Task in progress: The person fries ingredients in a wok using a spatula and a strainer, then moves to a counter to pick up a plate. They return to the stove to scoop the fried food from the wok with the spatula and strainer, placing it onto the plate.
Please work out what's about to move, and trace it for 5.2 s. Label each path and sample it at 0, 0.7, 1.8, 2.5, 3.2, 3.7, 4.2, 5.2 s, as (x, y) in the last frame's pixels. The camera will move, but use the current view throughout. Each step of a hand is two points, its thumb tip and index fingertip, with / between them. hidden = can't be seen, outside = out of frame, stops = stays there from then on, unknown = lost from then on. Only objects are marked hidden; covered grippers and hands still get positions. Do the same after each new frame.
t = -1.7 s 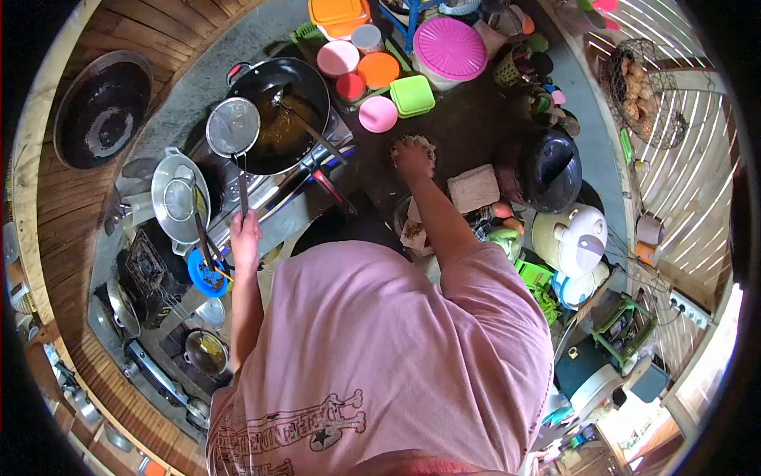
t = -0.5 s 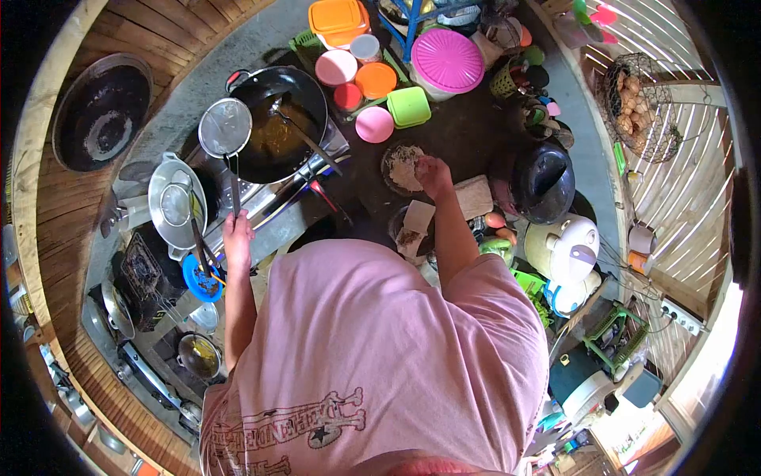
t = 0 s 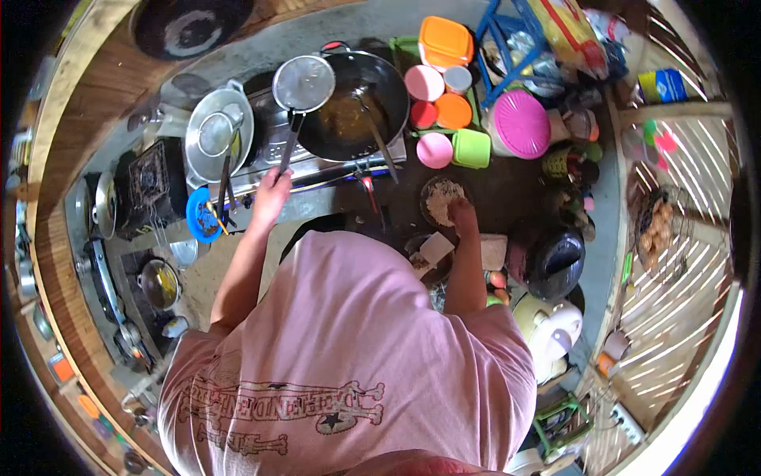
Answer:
metal mesh strainer with long handle: (302, 88) (297, 93) (277, 100) (277, 99) (276, 101) (279, 102) (276, 102) (272, 100)
handful of pale sliced garlic: (454, 211) (465, 186) (348, 91) (341, 82) (336, 81) (325, 55) (329, 94) (332, 125)
left hand: (289, 169)/(291, 173) (287, 171)/(287, 179) (275, 179)/(273, 189) (274, 182)/(272, 190) stops
right hand: (449, 199)/(448, 204) (452, 183)/(453, 187) (337, 86)/(337, 88) (328, 80)/(335, 76) (333, 70)/(324, 75) (318, 57)/(312, 60) (322, 76)/(317, 77) (326, 52)/(314, 51)

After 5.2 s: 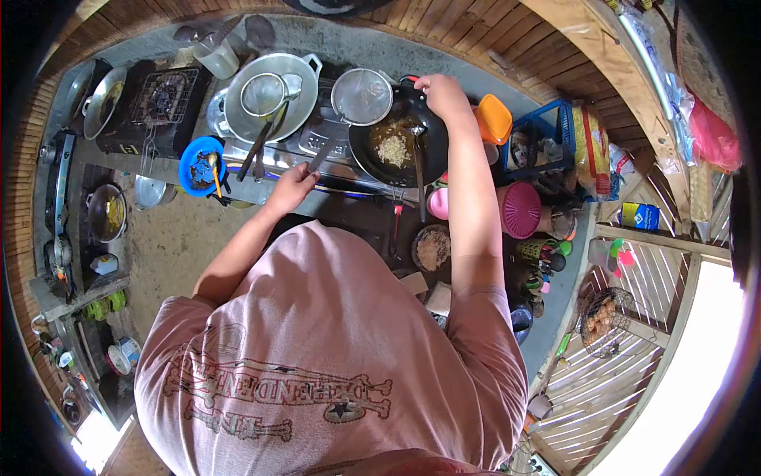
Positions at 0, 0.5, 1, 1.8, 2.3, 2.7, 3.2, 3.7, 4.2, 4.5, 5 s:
metal spatula with wooden handle: (419, 169) (419, 169) (420, 167) (438, 190) (442, 187) (441, 169) (418, 171) (442, 194) (439, 161) (413, 160) (410, 191)
handful of pale sliced garlic: (394, 150) (394, 150) (394, 150) (401, 144) (416, 143) (409, 146) (406, 146) (418, 151) (407, 144) (399, 142) (394, 140)
left hand: (318, 172)/(313, 177) (322, 166)/(316, 171) (323, 163)/(317, 170) (326, 162)/(322, 163) (323, 163)/(319, 167) (325, 169)/(321, 175) (323, 175)/(320, 179) (324, 171)/(321, 177) (321, 166)/(319, 172) (319, 159)/(316, 166) (316, 152)/(310, 158)
right hand: (428, 90)/(418, 83) (447, 128)/(444, 121) (422, 203)/(433, 196) (473, 234)/(474, 218) (468, 225)/(469, 214) (456, 206)/(458, 196) (434, 199)/(435, 189) (455, 231)/(456, 217) (451, 198)/(453, 181) (423, 195)/(424, 173) (416, 231)/(421, 215)

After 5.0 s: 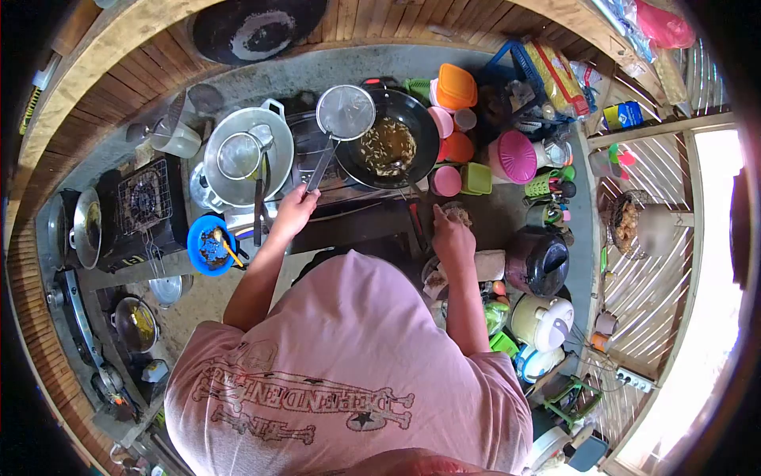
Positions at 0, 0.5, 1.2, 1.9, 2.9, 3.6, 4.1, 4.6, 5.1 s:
metal spatula with wooden handle: (417, 187) (423, 162) (393, 169) (421, 176) (397, 166) (429, 164) (410, 147) (400, 166) (421, 178)
right hand: (439, 221)/(437, 205) (444, 188)/(442, 176) (421, 199)/(415, 185) (447, 206)/(444, 190) (425, 196)/(418, 179) (454, 191)/(450, 178) (425, 169)/(421, 155) (426, 199)/(424, 181) (444, 211)/(441, 195)

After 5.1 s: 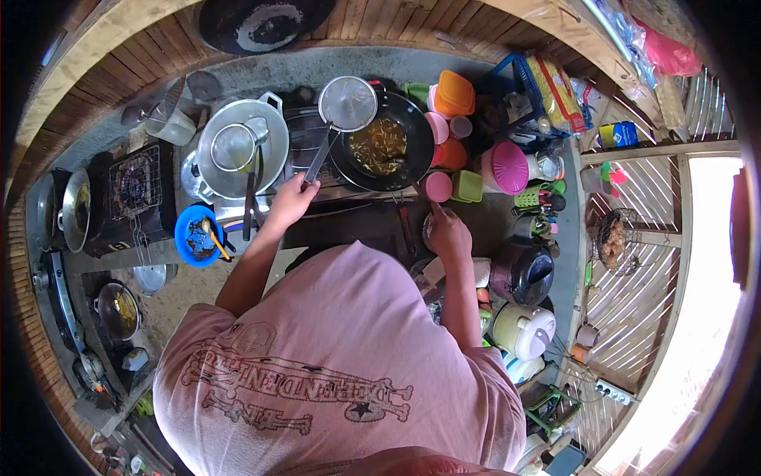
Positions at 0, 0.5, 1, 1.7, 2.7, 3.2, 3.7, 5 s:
metal mesh strainer with long handle: (347, 107) (346, 113) (337, 114) (338, 119) (340, 122) (342, 121) (340, 124) (334, 120)
metal spatula with wooden handle: (414, 183) (410, 156) (386, 170) (412, 182) (416, 191) (429, 191) (440, 162) (428, 139)
handful of pale sliced garlic: (378, 146) (377, 148) (378, 149) (377, 147) (384, 148) (403, 146) (411, 149) (387, 147)
left hand: (318, 180)/(311, 183) (317, 185)/(309, 188) (313, 188)/(305, 189) (314, 193)/(306, 194) (312, 192)/(304, 191) (320, 196)/(313, 202) (328, 202)/(323, 207) (327, 196)/(317, 203)
right hand: (435, 217)/(433, 201) (428, 185)/(427, 172) (412, 204)/(408, 188) (436, 215)/(433, 199) (435, 225)/(436, 207) (453, 222)/(448, 203) (457, 193)/(455, 179) (451, 173)/(447, 162)

